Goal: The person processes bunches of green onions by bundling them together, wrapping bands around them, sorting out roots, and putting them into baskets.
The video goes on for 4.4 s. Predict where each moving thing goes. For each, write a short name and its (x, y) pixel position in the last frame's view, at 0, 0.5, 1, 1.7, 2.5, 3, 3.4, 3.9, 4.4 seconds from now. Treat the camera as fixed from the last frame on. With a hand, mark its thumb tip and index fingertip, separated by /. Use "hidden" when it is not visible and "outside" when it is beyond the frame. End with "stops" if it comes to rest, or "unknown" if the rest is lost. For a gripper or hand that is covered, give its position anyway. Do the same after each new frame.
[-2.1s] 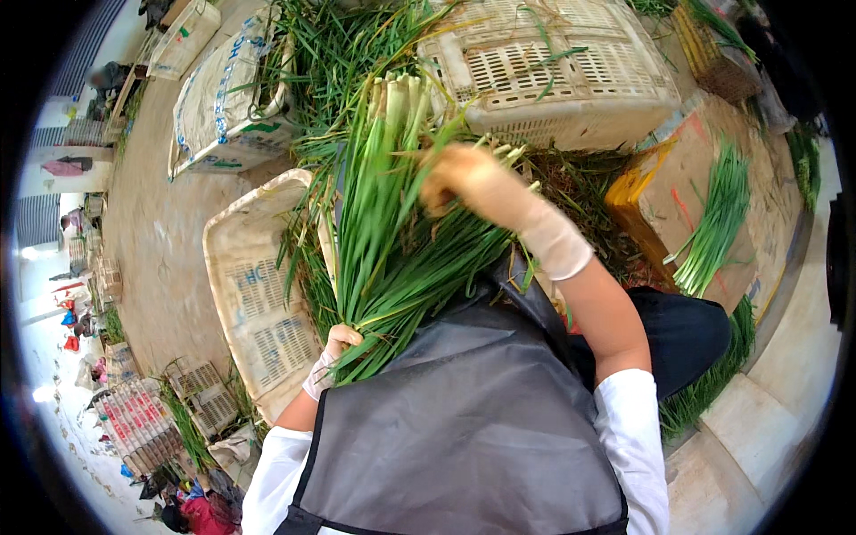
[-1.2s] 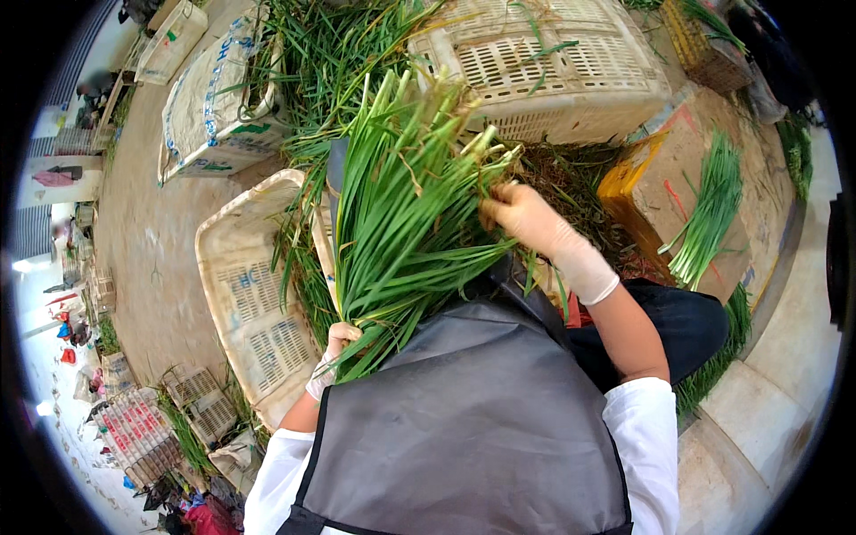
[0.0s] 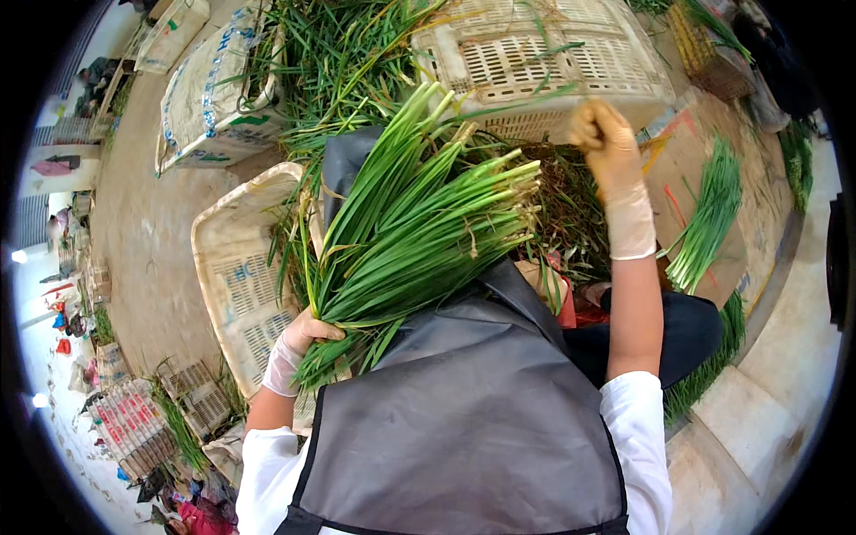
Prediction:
bunch of trimmed green onions: (408, 234) (405, 238) hidden hidden (407, 220) (408, 227) (397, 223) (389, 220) (533, 151)
right hand: (571, 121)/(561, 129) (479, 132)/(463, 140) (489, 158)/(483, 154) (436, 150)/(430, 140) (540, 136)/(543, 128) (592, 78)/(588, 84) (534, 63)/(516, 75) (533, 163)/(529, 163) (591, 128)/(609, 41)

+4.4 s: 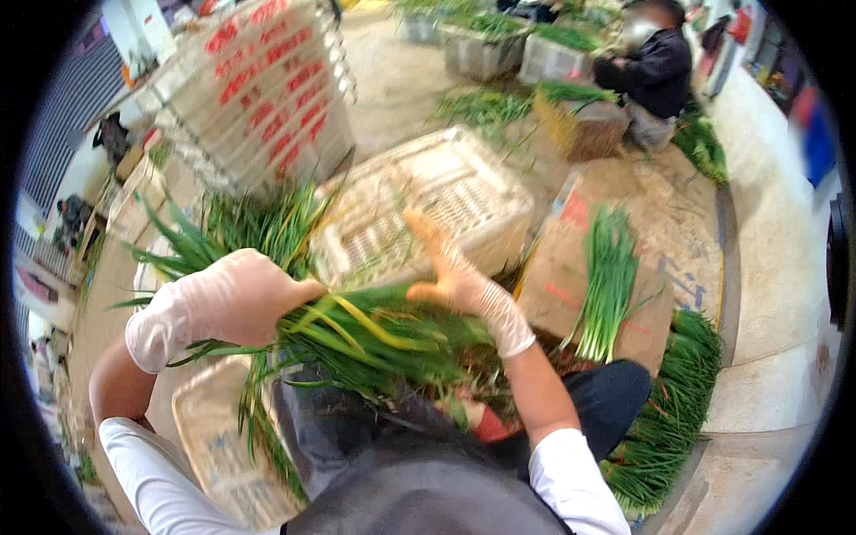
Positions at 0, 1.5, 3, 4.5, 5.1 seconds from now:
bunch of trimmed green onions: (361, 332) (415, 179) (421, 178) (438, 199) (438, 199)
bunch of green onions with withered leaves: hidden (305, 457) hidden (146, 441) (269, 297)
left hand: (271, 324)/(317, 293) (273, 476)/(267, 480) unknown
right hand: (412, 295)/(420, 213) (448, 207)/(457, 189) (460, 189)/(460, 174) (169, 430)/(149, 405) (294, 307)/(276, 310)

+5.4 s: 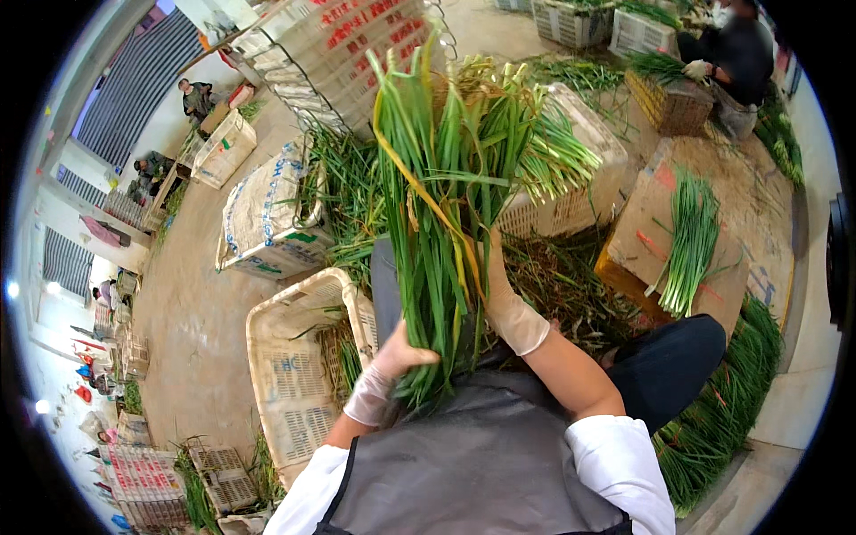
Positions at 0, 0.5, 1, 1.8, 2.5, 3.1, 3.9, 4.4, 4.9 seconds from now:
bunch of green onions with withered leaves: (441, 207) (421, 278) (404, 295) (405, 298) (403, 310) (408, 307) (402, 306) (397, 305) (395, 302)
left hand: (440, 356)/(438, 303) (374, 354)/(381, 331) (342, 372)/(349, 349) (304, 315)/(309, 277) (324, 351)/(330, 327) (319, 347)/(323, 321) (322, 344)/(323, 317) (323, 344)/(324, 315) (325, 338)/(327, 306)
right hand: (466, 221)/(446, 218) (503, 222)/(509, 212) (459, 274)/(459, 257) (518, 243)/(510, 245) (439, 304)/(466, 271) (569, 247)/(569, 247) (531, 218)/(533, 215) (518, 196)/(513, 200) (447, 271)/(450, 259)

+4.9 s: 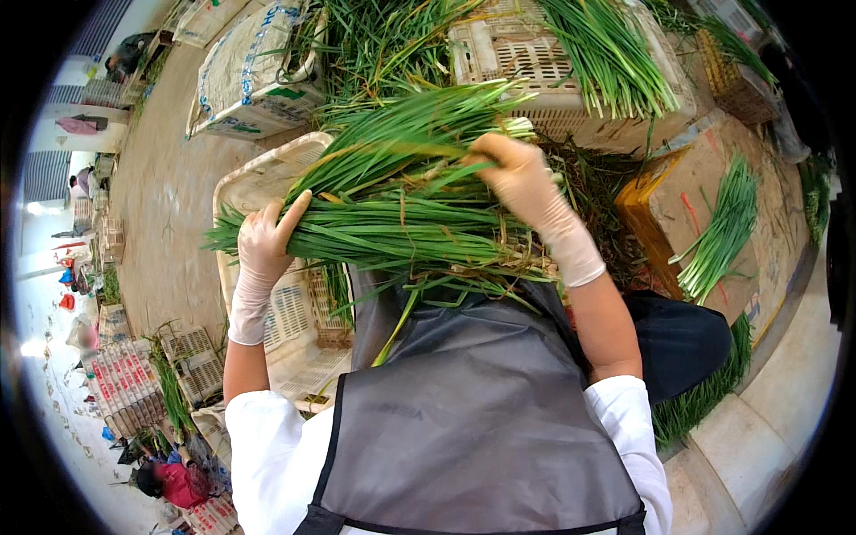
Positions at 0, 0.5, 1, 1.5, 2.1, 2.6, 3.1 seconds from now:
bunch of green onions with withered leaves: (395, 190) (419, 181) (443, 228) (437, 229) (450, 234) (435, 237) (413, 250)
left hand: (300, 229)/(306, 190) (313, 244)/(317, 206) (334, 308)/(358, 277) (340, 306)/(359, 276) (352, 299)/(364, 252) (341, 302)/(343, 260) (330, 301)/(330, 256)
right hand: (474, 166)/(478, 152) (551, 144)/(522, 138) (596, 151)/(584, 155) (510, 164)/(506, 157) (567, 162)/(547, 162) (647, 126)/(627, 122) (484, 195)/(480, 163)

